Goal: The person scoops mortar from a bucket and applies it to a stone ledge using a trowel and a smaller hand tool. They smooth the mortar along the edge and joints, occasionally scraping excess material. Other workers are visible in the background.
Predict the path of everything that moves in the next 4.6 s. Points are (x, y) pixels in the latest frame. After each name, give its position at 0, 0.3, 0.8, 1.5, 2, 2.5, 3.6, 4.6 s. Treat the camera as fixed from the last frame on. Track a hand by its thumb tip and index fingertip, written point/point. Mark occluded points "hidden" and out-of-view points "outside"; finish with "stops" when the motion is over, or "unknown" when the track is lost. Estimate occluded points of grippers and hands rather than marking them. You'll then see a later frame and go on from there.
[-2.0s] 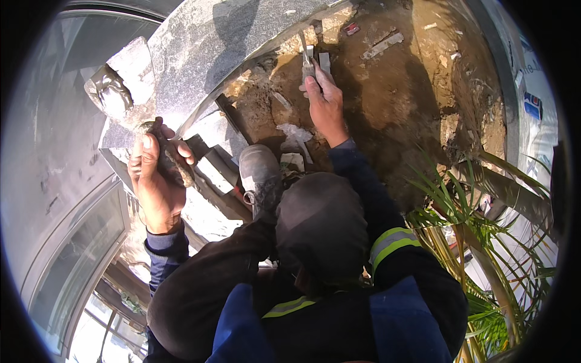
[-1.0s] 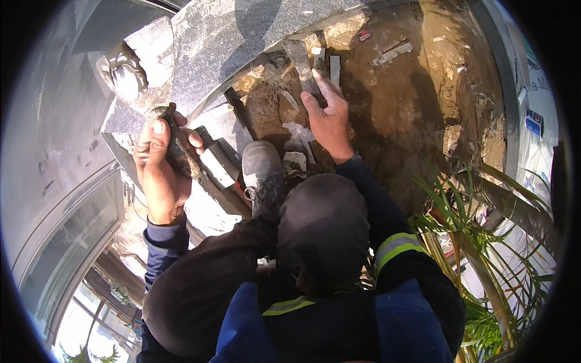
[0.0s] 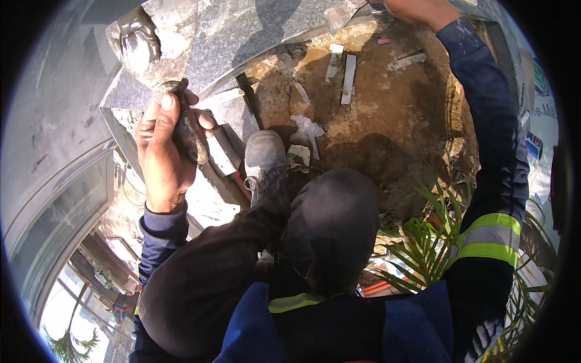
wide-bladed metal scraper trowel: (163, 71) (162, 70) (167, 66) (165, 66) (164, 55) (280, 2) hidden hidden
narrow putty knife: (356, 5) (417, 3) (364, 51) (311, 66) (345, 51) (392, 36) hidden hidden
left hand: (162, 101)/(185, 86) (162, 101)/(183, 87) (169, 100)/(191, 85) (164, 100)/(187, 85) (165, 82)/(185, 71) (290, 47)/(267, 65) unknown
right hand: (385, 2)/outside (429, 1)/outside (361, 62)/(363, 51) (310, 77)/(314, 62) (350, 66)/(343, 48) (403, 33)/(394, 20) unknown

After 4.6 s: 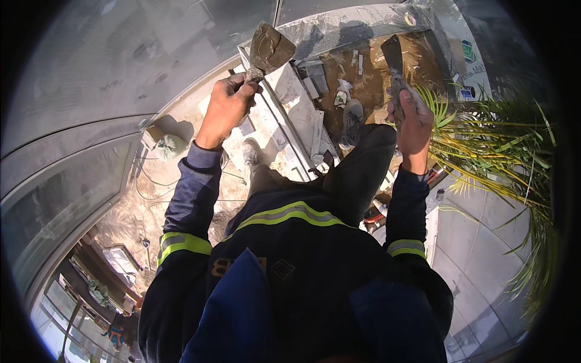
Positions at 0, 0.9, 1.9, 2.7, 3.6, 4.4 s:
wide-bladed metal scraper trowel: (261, 65) (241, 100) (247, 105) (257, 109) (259, 115) (255, 117)
narrow putty knife: (397, 80) (307, 103) (348, 71) (340, 60) (322, 65) (349, 57)
left hand: (253, 86)/(260, 92) (228, 128)/(236, 130) (248, 113)/(250, 114) (258, 115)/(260, 117) (258, 122)/(260, 122) (253, 124)/(257, 124)
right hand: (403, 93)/(392, 86) (326, 125)/(324, 100) (348, 74)/(349, 72) (338, 63)/(342, 59) (319, 67)/(324, 63) (347, 58)/(352, 56)

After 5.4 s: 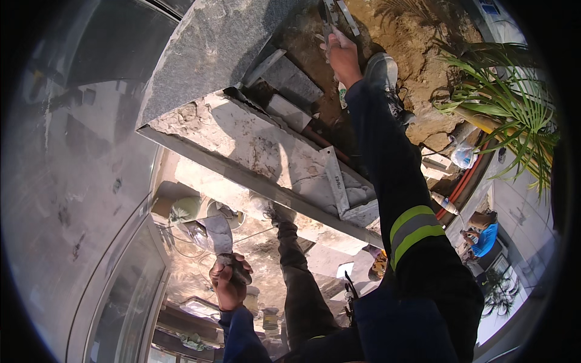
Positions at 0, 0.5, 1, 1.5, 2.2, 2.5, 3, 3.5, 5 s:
wide-bladed metal scraper trowel: (223, 249) (232, 246) (219, 225) (194, 178) (207, 216) (220, 239) (222, 243) (223, 245) (220, 241)
narrow putty knife: (327, 27) (292, 55) (306, 77) (271, 130) (311, 65) (290, 60) (277, 69) (268, 93) (246, 93)
left hand: (227, 269)/(230, 253) (236, 266)/(240, 249) (224, 248)/(234, 241) (193, 210)/(206, 207) (208, 239)/(219, 231) (224, 257)/(231, 255) (224, 261)/(233, 257) (225, 264)/(233, 261) (222, 259)/(231, 254)
right hand: (329, 35)/(331, 27) (294, 59)/(292, 46) (309, 82)/(305, 70) (312, 146)/(286, 119) (316, 65)/(310, 63) (293, 60)/(293, 57) (273, 76)/(280, 67) (260, 92)/(267, 82) (242, 91)/(241, 91)

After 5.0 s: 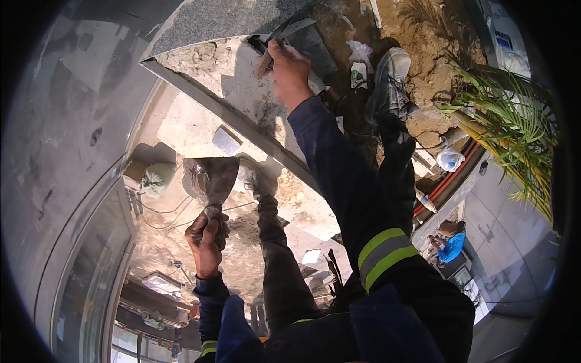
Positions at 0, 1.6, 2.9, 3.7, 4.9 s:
wide-bladed metal scraper trowel: (212, 198) (233, 183) (225, 187) (211, 133) (200, 186)
narrow putty knife: (271, 47) (317, 7) (300, 41) (302, 105) (288, 52)
left hand: (213, 219)/(223, 215) (234, 206)/(242, 204) (225, 209)/(235, 204) (208, 169)/(216, 168) (201, 206)/(211, 207)
right hand: (269, 43)/(266, 44) (332, 13)/(318, 4) (299, 41)/(298, 38) (338, 118)/(319, 90) (292, 57)/(289, 56)

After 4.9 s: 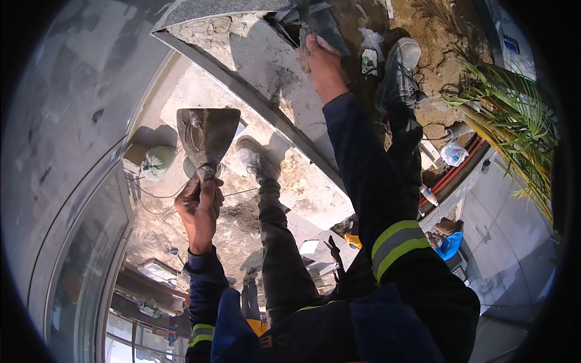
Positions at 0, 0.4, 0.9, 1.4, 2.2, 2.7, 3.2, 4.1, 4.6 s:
wide-bladed metal scraper trowel: (207, 157) (206, 158) (284, 3) outside (249, 33) (246, 27) (245, 28) (345, 38) (360, 26)
narrow putty knife: (304, 32) (302, 35) (376, 61) (425, 74) (437, 61) (442, 59) (452, 59) (449, 59) (457, 57)
left hand: (208, 178)/(218, 180) (209, 179)/(215, 179) (290, 19)/(271, 15) (287, 12)/(273, 10) (283, 40)/(268, 44) (278, 23)/(258, 28) (275, 30)/(255, 33) (363, 53)/(354, 50) (370, 44)/(361, 41)
right hand: (307, 36)/(304, 37) (304, 41)/(299, 40) (394, 70)/(370, 58) (439, 87)/(419, 66) (453, 75)/(431, 56) (460, 77)/(437, 55) (468, 75)/(444, 51) (468, 77)/(443, 52) (474, 79)/(452, 51)

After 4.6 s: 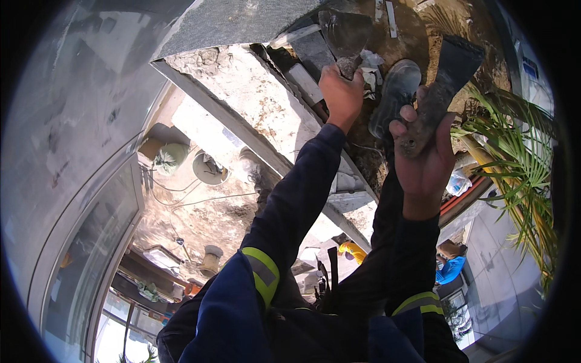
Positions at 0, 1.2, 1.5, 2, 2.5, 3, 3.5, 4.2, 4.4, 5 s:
wide-bladed metal scraper trowel: (347, 53) (249, 79) (198, 141) (187, 144) (177, 132) (203, 141) (210, 178) (207, 183) (209, 182) (204, 184)
narrow putty knife: (439, 94) (407, 103) (334, 93) (226, 143) (191, 153) (185, 141) (299, 56) (303, 52) (303, 56) (292, 71)
left hand: (356, 72)/(348, 68) (274, 95)/(266, 95) (216, 153)/(214, 150) (201, 167)/(192, 156) (197, 162)/(183, 147) (207, 168)/(194, 152) (220, 191)/(216, 184) (216, 197)/(213, 190) stops
right hand: (456, 121)/(434, 87) (418, 121)/(400, 94) (331, 112)/(341, 91) (231, 143)/(233, 154) (200, 156)/(201, 173) (192, 134)/(194, 160) (310, 65)/(299, 49) (303, 60)/(309, 47) (299, 66)/(311, 54) (287, 81)/(298, 65)

